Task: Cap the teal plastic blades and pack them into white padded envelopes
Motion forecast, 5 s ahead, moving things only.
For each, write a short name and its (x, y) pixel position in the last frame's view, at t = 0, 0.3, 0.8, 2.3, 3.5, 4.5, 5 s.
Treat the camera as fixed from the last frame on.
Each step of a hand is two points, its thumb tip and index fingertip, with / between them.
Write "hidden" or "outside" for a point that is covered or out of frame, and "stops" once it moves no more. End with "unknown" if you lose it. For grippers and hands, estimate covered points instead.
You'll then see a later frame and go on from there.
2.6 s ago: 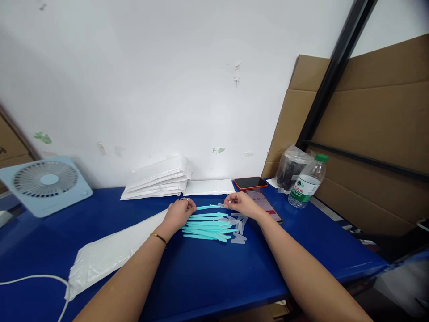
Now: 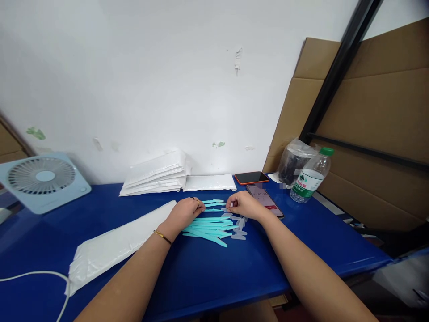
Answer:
left hand: (204, 209)/(204, 212) (205, 208)/(205, 211) (205, 216)/(204, 217) (205, 216)/(203, 217) (211, 226)/(210, 225) (207, 211)/(203, 213) (207, 219)/(205, 219)
right hand: (229, 210)/(228, 210) (225, 209)/(223, 209) (231, 213)/(227, 213) (236, 219)/(234, 215) (238, 205)/(236, 204) (226, 207)/(224, 208) (238, 216)/(235, 214)

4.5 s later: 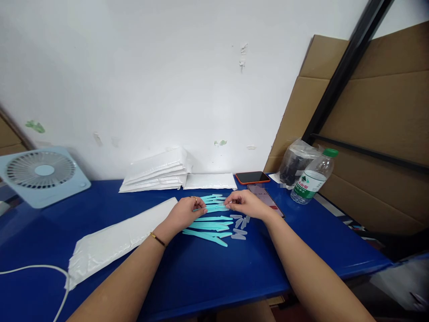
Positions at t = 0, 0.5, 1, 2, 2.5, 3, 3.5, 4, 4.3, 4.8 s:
right hand: (227, 206)/(224, 207) (238, 216)/(236, 214) (230, 210)/(227, 209) (233, 211)/(231, 211) (236, 213)/(232, 211) (232, 216)/(232, 216) (231, 212)/(230, 212) (236, 211)/(233, 213) (232, 214)/(230, 213) (231, 214)/(230, 214)

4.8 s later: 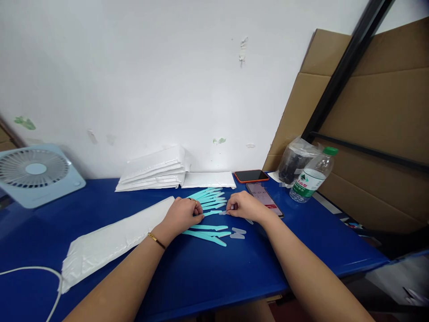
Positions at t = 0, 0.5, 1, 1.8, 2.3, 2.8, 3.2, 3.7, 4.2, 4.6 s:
teal plastic blade: (204, 237) (204, 237) (204, 237) (204, 237) (204, 237) (204, 237) (204, 237) (204, 237) (207, 240) (205, 204)
teal plastic blade: (210, 233) (210, 233) (210, 233) (210, 233) (210, 233) (205, 223) (210, 218) (212, 216) (210, 213) (210, 213)
teal plastic blade: (206, 227) (206, 227) (209, 224) (211, 212) hidden hidden hidden hidden hidden hidden
clear plastic blade cap: (237, 236) (237, 236) (237, 236) (237, 236) (237, 236) (237, 236) (237, 236) (237, 236) (237, 237) (229, 205)
clear plastic blade cap: (239, 231) (239, 231) (239, 231) (239, 231) (238, 231) (231, 217) (228, 214) (222, 214) hidden hidden
left hand: (204, 216)/(200, 217) (204, 213)/(202, 215) (206, 225)/(205, 224) (202, 212)/(202, 217) (208, 227)/(205, 225) (207, 219)/(207, 221) (203, 219)/(204, 224) (205, 216)/(206, 221) (207, 235)/(203, 229) (202, 207)/(202, 210)
right hand: (230, 213)/(229, 213) (222, 214)/(225, 213) (245, 221)/(246, 217) (223, 212)/(220, 214) (241, 232)/(238, 226) (236, 219)/(235, 218) (235, 213)/(230, 215) (230, 214)/(224, 217) (238, 237)/(236, 230) (236, 207)/(235, 207)

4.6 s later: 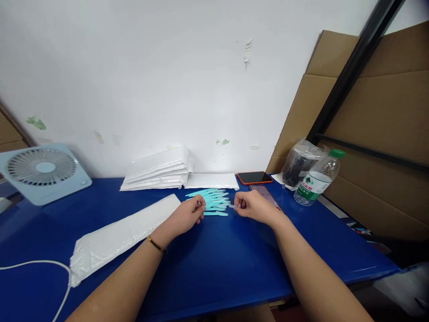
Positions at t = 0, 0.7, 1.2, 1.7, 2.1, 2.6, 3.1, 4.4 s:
bunch of teal plastic blades: (212, 199) (212, 199) (212, 202) (222, 204) (225, 210) (220, 216) (247, 257) (244, 251)
left hand: (205, 207)/(205, 211) (206, 210)/(204, 211) (214, 218)/(205, 193) (210, 217)/(214, 200) (219, 215)/(218, 207) (230, 212)/(226, 206) (228, 227)/(228, 226) (152, 227)/(156, 217)
right hand: (239, 208)/(238, 209) (234, 202)/(232, 207) (226, 210)/(226, 211) (227, 221)/(222, 190) (232, 213)/(226, 207) (213, 190)/(211, 195) (240, 254)/(231, 243) (239, 264)/(252, 261)

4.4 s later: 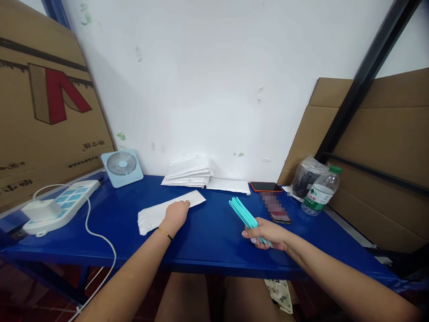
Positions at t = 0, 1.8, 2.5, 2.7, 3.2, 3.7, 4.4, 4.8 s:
white padded envelope: (170, 210) (227, 207) (233, 194) (237, 205) (238, 190) (227, 181) (231, 181) (231, 181)
white padded envelope: (188, 165) (188, 165) (188, 165) (188, 165) (188, 165) (188, 165) (185, 171) (186, 179)
left hand: (186, 209)/(188, 204) (232, 215)/(237, 193) (232, 212)/(238, 196) (238, 220)/(241, 210) (225, 201)/(226, 197) (209, 183)/(207, 180) (170, 169)/(183, 171) (181, 169)/(184, 168)

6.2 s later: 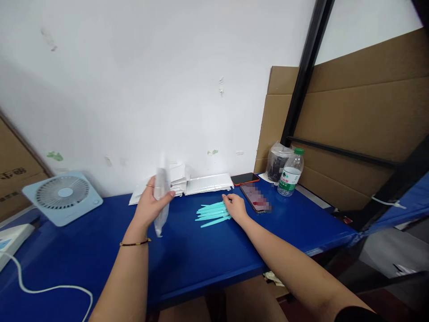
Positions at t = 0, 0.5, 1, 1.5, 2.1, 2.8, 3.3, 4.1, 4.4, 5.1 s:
white padded envelope: (160, 199) (159, 231) (161, 246) stops
teal plastic blade: hidden (223, 202) (219, 202) (212, 200) (207, 199) stops
left hand: (174, 193)/(167, 179) (174, 243)/(182, 214) (189, 225)/(188, 216) (206, 202)/(206, 204) (205, 206)/(204, 205) (204, 207)/(203, 208) (201, 208)/(200, 211) (200, 209)/(199, 211) (203, 207)/(202, 208) (206, 211)/(202, 213)
right hand: (224, 195)/(226, 205) (227, 191)/(226, 194) (232, 200)/(230, 201) (219, 201)/(219, 199) (222, 205)/(224, 204) (228, 205)/(226, 204) (223, 207)/(222, 207) (221, 206)/(221, 206) (225, 206)/(224, 206) (219, 208)/(219, 208)

